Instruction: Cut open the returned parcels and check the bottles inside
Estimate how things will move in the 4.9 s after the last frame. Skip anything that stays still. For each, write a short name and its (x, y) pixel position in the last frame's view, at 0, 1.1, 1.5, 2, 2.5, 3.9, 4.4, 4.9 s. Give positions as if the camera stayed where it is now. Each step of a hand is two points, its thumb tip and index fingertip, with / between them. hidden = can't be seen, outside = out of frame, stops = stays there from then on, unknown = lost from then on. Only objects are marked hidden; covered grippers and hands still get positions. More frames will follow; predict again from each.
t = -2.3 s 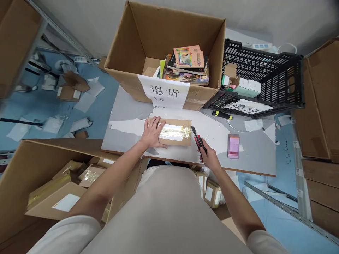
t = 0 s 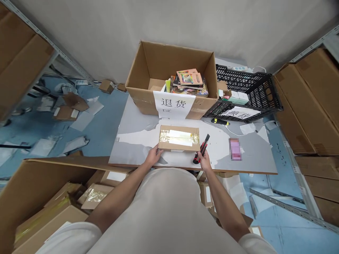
red and black utility knife: (202, 149) (207, 147) (204, 140) (176, 138) (180, 140) (209, 155) (212, 154) (212, 162)
left hand: (163, 151)/(163, 146) (162, 149)/(161, 149) (165, 142)/(162, 138) (170, 150)/(174, 147) (169, 151)/(174, 148) (178, 154)/(177, 130) (179, 153)/(177, 130) unknown
right hand: (199, 151)/(198, 148) (203, 151)/(204, 146) (202, 144)/(203, 142) (180, 141)/(172, 135) (190, 141)/(179, 137) (209, 157)/(209, 149) (212, 160)/(211, 150) (214, 169)/(212, 159)

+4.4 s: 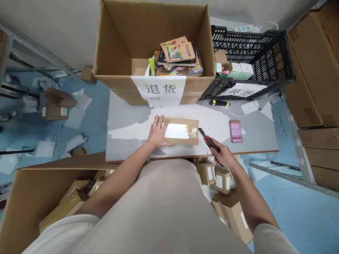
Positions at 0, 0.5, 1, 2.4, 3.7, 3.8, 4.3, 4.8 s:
small taped cardboard parcel: (179, 131) (176, 128) (173, 125) (170, 134) stops
red and black utility knife: (210, 143) (210, 151) (189, 140) (196, 128) (204, 146) (203, 149) (209, 138) (195, 139)
right hand: (210, 149)/(209, 139) (213, 159)/(210, 148) (190, 139)/(189, 135) (200, 126)/(199, 124) (209, 154)/(205, 142) (210, 156)/(205, 144) (213, 145)/(213, 135) (198, 133)/(204, 122)

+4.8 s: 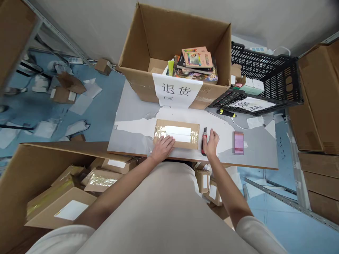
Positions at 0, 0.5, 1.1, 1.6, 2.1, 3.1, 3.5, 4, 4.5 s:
small taped cardboard parcel: (177, 134) (177, 132) (176, 130) (177, 136) (179, 136) (178, 132) (176, 131) (178, 130) (174, 113)
green and white product box: hidden (177, 130) (177, 130) (177, 130) (177, 130) (173, 131) (174, 128) (172, 130) (201, 125)
left hand: (173, 148)/(176, 141) (172, 147)/(176, 142) (156, 145)/(162, 123) (157, 137)/(162, 132) (170, 150)/(165, 134) (165, 147)/(159, 128) (165, 146)/(165, 143) (166, 146)/(165, 142) (164, 129)/(164, 125)
right hand: (204, 137)/(211, 127) (189, 122)/(190, 121) (186, 145)/(185, 138) (190, 153)/(184, 150) unknown

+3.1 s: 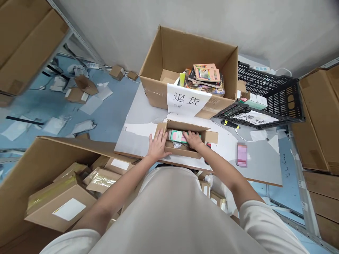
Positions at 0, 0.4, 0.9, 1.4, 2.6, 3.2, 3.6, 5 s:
small taped cardboard parcel: (184, 139) (183, 137) (185, 136) (182, 121) stops
green and white product box: (179, 137) (180, 134) (179, 136) (210, 133) (188, 152) (192, 154) (192, 154) hidden
light green bottle: hidden hidden hidden hidden hidden (190, 155) (192, 154) (204, 132)
left hand: (170, 152)/(167, 133) (172, 151)/(172, 148) (172, 151)/(172, 147) (172, 134)/(172, 131) (184, 152)/(185, 141) (196, 166)/(188, 143) (185, 153)/(189, 143) (190, 158)/(187, 140)
right hand: (190, 143)/(184, 134) (191, 143)/(191, 131) (184, 142)/(185, 134) (218, 144)/(230, 130) (194, 155)/(196, 145) (202, 153)/(200, 158) (199, 158)/(195, 152) (224, 116)/(220, 105)

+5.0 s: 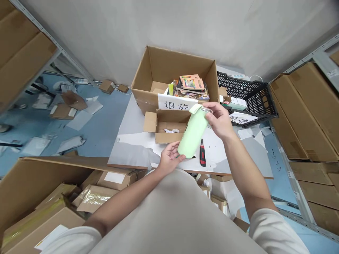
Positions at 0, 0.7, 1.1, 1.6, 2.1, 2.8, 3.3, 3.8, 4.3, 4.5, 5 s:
green and white product box: hidden hidden (192, 155) (192, 155) (192, 155) (185, 153) (184, 148) (183, 153) stops
light green bottle: (193, 132) (193, 133) (192, 134) (193, 135) (203, 133) (210, 151) (197, 156) (195, 155) (189, 154) (186, 155) (186, 155)
left hand: (184, 158)/(180, 142) (179, 149)/(186, 146) (183, 154)/(181, 144) (175, 148)/(190, 151) (181, 157)/(180, 143) (188, 161)/(186, 146) (187, 164)/(182, 146) (186, 163)/(182, 147) stops
right hand: (207, 116)/(203, 108) (210, 115)/(204, 111) (205, 116)/(204, 113) (215, 123)/(205, 112) (218, 129)/(222, 119) (219, 158)/(229, 150) (210, 162)/(219, 158) (201, 165)/(204, 156) (192, 162)/(190, 154) (186, 161)/(187, 153) (184, 163)/(187, 155)

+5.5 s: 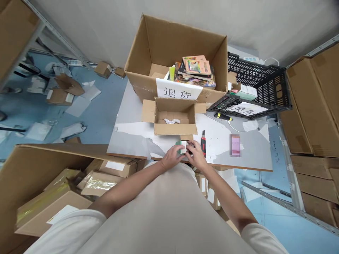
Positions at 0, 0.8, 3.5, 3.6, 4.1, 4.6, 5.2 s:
green and white product box: (184, 148) (188, 151) (196, 145) (201, 144) (196, 144) (188, 149) (185, 149)
left hand: (185, 155)/(184, 146) (181, 155)/(182, 154) (179, 145)/(181, 145) (181, 144)/(181, 142) (204, 157)/(184, 135) (186, 157)/(187, 142) (183, 147)/(184, 142)
right hand: (187, 152)/(185, 149) (192, 160)/(189, 149) (201, 150)/(207, 139) (207, 147)/(216, 138) (206, 149)/(199, 144) (197, 157)/(199, 146) (192, 151)/(190, 147)

